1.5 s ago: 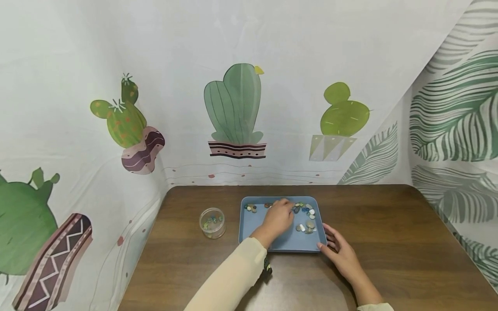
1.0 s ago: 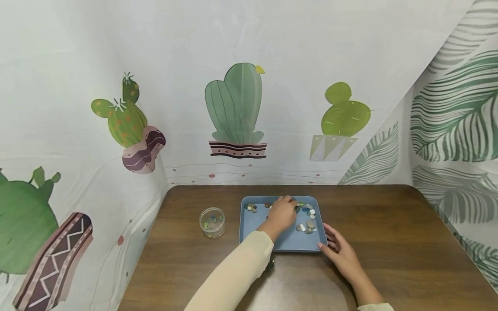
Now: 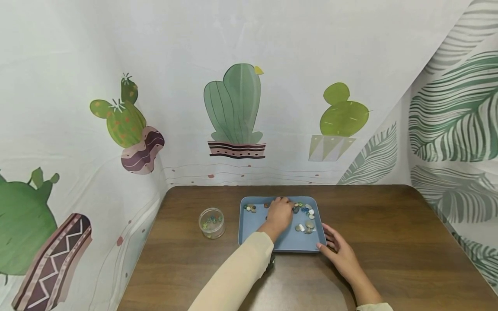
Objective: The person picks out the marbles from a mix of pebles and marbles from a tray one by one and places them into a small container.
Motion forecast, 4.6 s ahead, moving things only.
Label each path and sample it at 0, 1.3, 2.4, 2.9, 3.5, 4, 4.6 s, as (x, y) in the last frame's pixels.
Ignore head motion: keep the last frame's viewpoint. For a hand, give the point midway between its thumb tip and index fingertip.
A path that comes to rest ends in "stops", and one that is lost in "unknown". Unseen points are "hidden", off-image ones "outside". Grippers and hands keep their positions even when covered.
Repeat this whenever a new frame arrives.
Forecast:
greenish glass marble: hidden (282, 206) (254, 208) (237, 212) (214, 217) (207, 220) (205, 224)
left hand: (295, 209) (290, 203) (266, 204) (246, 209) (223, 213) (214, 217) (212, 220)

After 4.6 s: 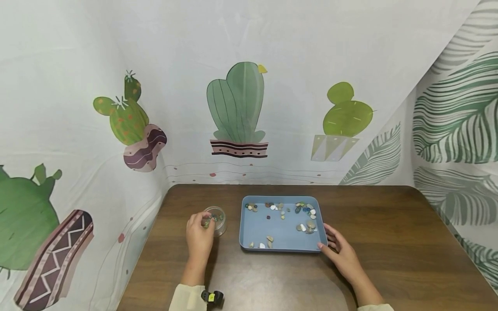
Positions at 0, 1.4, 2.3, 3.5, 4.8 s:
left hand: (213, 219) (230, 219) (270, 226) (300, 215) (309, 214)

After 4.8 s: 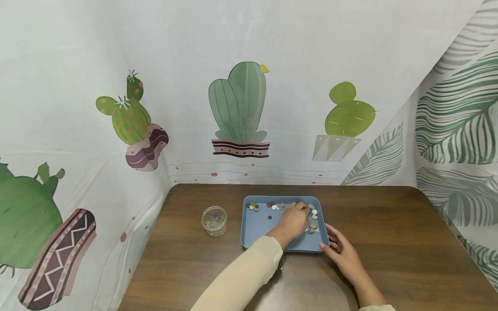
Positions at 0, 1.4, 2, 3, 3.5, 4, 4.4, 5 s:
dark blue glass marble: hidden hidden (299, 216) (282, 214) (268, 218) (250, 218) (232, 217) (214, 219)
left hand: (311, 214) (304, 216) (305, 216) (291, 214) (277, 217) (259, 215) (241, 213) (222, 216)

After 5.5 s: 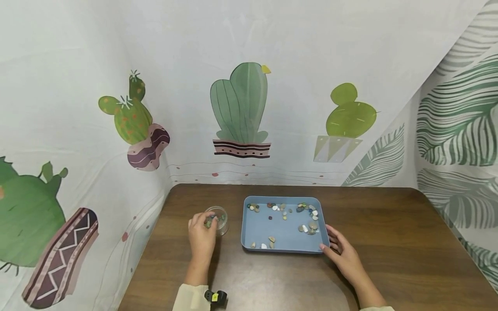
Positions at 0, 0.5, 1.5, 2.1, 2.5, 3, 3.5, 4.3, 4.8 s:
left hand: (216, 217) (216, 216) (227, 218) (250, 223) (265, 227) (283, 229) (300, 225) (313, 219) (315, 216)

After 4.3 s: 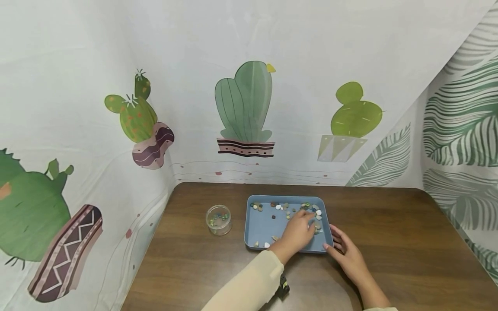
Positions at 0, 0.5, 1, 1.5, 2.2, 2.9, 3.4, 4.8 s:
light blue glass marble: hidden hidden hidden hidden hidden (306, 216) (299, 216) (282, 224)
left hand: (317, 218) (319, 215) (319, 215) (319, 215) (316, 217) (311, 218) (305, 219) (291, 226)

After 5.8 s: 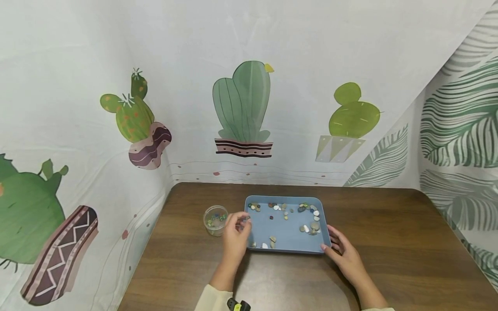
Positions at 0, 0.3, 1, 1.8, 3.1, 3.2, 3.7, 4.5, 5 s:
light blue glass marble: (242, 222) (230, 222) (212, 220) (207, 224) hidden hidden hidden hidden hidden
left hand: (251, 219) (239, 218) (219, 216) (213, 219) (222, 221) (225, 222) (244, 225) (278, 223) (292, 216)

